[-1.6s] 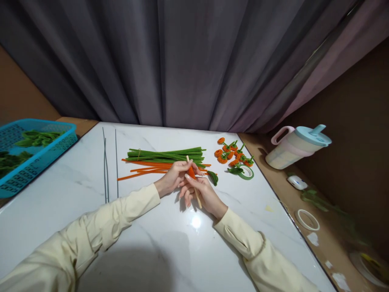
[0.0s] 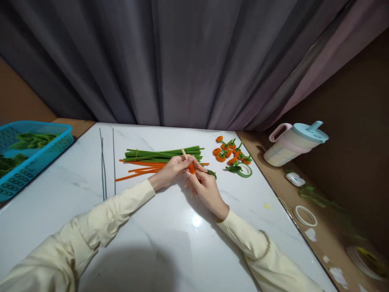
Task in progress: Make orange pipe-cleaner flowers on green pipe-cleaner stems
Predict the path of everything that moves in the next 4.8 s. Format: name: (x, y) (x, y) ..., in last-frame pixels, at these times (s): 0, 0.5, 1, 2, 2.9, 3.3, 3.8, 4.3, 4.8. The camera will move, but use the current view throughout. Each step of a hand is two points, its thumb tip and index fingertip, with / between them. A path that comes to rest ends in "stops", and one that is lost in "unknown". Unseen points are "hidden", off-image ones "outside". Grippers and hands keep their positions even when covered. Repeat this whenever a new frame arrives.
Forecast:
wooden stick: (192, 170) (204, 165) (208, 171) (206, 170) (207, 172) (207, 176) (206, 178) stops
orange pipe-cleaner coil: (191, 169) (205, 166) (208, 171) (207, 171) (210, 173) (211, 178) (212, 182) stops
left hand: (196, 157)/(199, 166) (207, 152)/(217, 157) (209, 159)/(218, 165) (209, 164)/(219, 165) (212, 166)/(222, 166) (215, 175)/(224, 175) (216, 175)/(226, 180) (215, 173)/(224, 183) (215, 175)/(230, 177)
right hand: (188, 172)/(191, 185) (210, 174)/(205, 171) (217, 179)/(206, 181) (216, 172)/(209, 176) (204, 174)/(212, 177) (208, 177)/(216, 187) (207, 181)/(221, 196) (197, 186)/(206, 203) (198, 188)/(204, 209)

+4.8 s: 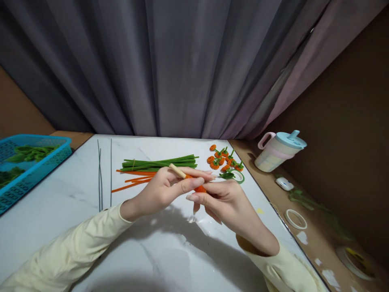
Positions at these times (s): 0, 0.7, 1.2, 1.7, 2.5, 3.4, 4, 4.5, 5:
wooden stick: (196, 185) (192, 177) (194, 177) (191, 181) (191, 186) (184, 195) (195, 239) (239, 254) (306, 219)
orange pipe-cleaner coil: (199, 188) (195, 179) (195, 176) (193, 182) (197, 181) hidden hidden hidden (173, 228)
left hand: (203, 180)/(215, 181) (196, 168)/(209, 167) (188, 167)/(205, 161) (188, 175)/(202, 173) (198, 168)/(208, 163) (184, 196)/(185, 187) (172, 231)/(182, 236) (166, 227)/(190, 218) (178, 234)/(182, 221)
right hand: (188, 192)/(194, 212) (199, 185)/(201, 178) (199, 181)/(212, 185) (192, 182)/(211, 185) (191, 181)/(198, 188) (196, 197)/(197, 194) (206, 249)/(205, 239) (259, 262)/(261, 252) (307, 207)/(312, 215)

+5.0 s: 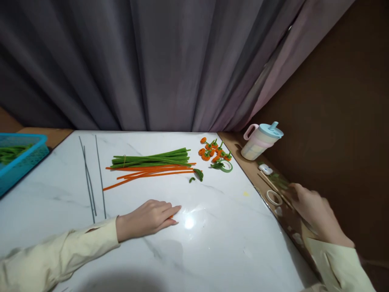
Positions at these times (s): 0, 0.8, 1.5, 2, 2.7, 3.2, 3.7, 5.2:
wooden stick: (282, 195) (274, 191) stops
orange pipe-cleaner coil: (170, 217) (172, 214) (169, 204) (169, 204) (174, 209) (174, 211) (165, 200) (160, 193)
green pipe cleaner: hidden hidden hidden (199, 146) (176, 161) (164, 131) hidden (209, 175)
green pipe cleaner: hidden hidden hidden (202, 149) (157, 169) (173, 187) stops
green pipe cleaner: hidden hidden hidden (203, 147) (158, 167) (152, 182) stops
left hand: (176, 222)/(179, 210) (179, 224)/(175, 208) (165, 183)/(156, 164) (163, 182)/(154, 167) (170, 207)/(174, 189) (169, 214)/(176, 208) (168, 193)/(173, 192) (167, 183)/(171, 195)
right hand: (283, 186)/(286, 192) (146, 159)/(143, 158) (153, 158)/(149, 161) (170, 153)/(169, 161) (157, 165)/(159, 173) (163, 137)/(157, 138) unknown

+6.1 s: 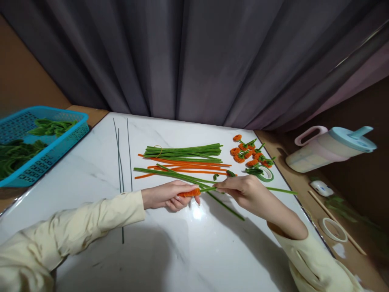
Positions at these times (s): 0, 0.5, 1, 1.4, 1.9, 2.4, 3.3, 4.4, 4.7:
orange pipe-cleaner coil: (189, 193) (189, 193) (188, 204) (191, 197) (219, 206) (229, 197) (231, 188) (227, 163) (226, 163)
green pipe cleaner: (240, 188) (233, 191) (224, 192) (219, 183) (260, 186) (277, 178) (263, 178) (256, 166) (249, 171)
left hand: (198, 185)/(198, 204) (199, 186)/(197, 203) (199, 197)/(191, 210) (197, 176)/(204, 202) (240, 182)/(244, 205) (262, 188)/(262, 198) (250, 177)/(240, 187) (247, 151)/(229, 161) (247, 150)/(225, 158)
right hand: (223, 186)/(213, 191) (214, 191)/(203, 195) (216, 197)/(198, 202) (217, 187)/(203, 192) (272, 173)/(251, 173) (300, 171)/(274, 166) (280, 175)/(254, 166) (205, 205)/(202, 215) (203, 208)/(200, 221)

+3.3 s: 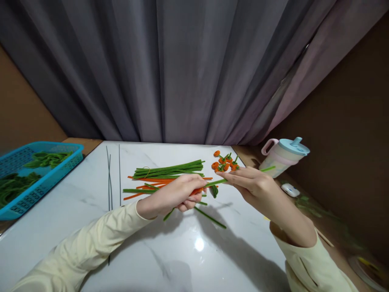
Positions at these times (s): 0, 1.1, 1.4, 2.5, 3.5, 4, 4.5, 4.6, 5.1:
orange pipe-cleaner coil: (196, 191) (190, 173) (188, 173) (186, 183) (182, 180) (191, 192) (192, 194) (192, 192) (188, 177)
green pipe cleaner: (219, 182) (208, 173) (205, 177) (219, 190) (211, 178) (228, 197) (231, 201) (231, 196) (208, 177)
left hand: (208, 181)/(201, 190) (201, 163)/(190, 171) (201, 162)/(188, 169) (206, 170)/(198, 178) (206, 168)/(190, 172) (216, 191)/(197, 199) (216, 192)/(198, 203) (214, 184)/(199, 197) (202, 164)/(192, 178)
right hand: (231, 178)/(216, 174) (175, 207)/(175, 216) (175, 210)/(174, 223) (243, 223)/(211, 213) (209, 202)/(205, 210) (288, 226)/(272, 231) (299, 237)/(273, 232) (284, 239)/(268, 242) (186, 219)/(195, 225)

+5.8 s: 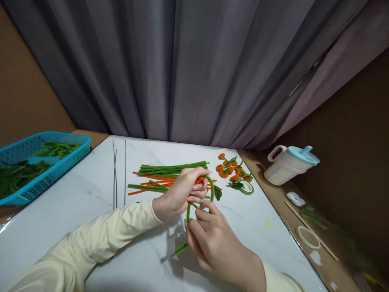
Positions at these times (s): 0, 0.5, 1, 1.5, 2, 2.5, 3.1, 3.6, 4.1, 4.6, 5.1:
orange pipe-cleaner coil: (198, 181) (195, 177) (191, 180) (192, 177) (191, 176) (192, 177) (191, 176) (192, 177) (190, 172) (191, 174) (199, 176)
green pipe cleaner: (211, 185) (215, 186) (214, 181) (210, 181) (211, 180) (214, 179) (214, 179) (213, 179) (210, 177) (208, 178) (221, 171)
left hand: (213, 171)/(198, 184) (212, 172)/(195, 179) (210, 171)/(194, 180) (205, 166)/(192, 178) (202, 162)/(189, 175) (208, 166)/(193, 176) (205, 162)/(193, 176) (204, 164)/(192, 178) (201, 159)/(189, 174) (202, 162)/(192, 178) (205, 150)/(210, 172)
right hand: (188, 226)/(192, 243) (206, 257)/(202, 249) (201, 212)/(196, 219) (201, 215)/(191, 214) (201, 212)/(194, 203) (204, 209)/(198, 211) (207, 212)/(195, 201) (201, 211)/(195, 204) (207, 209)/(197, 206) (203, 213)/(196, 211) (218, 203)/(208, 199)

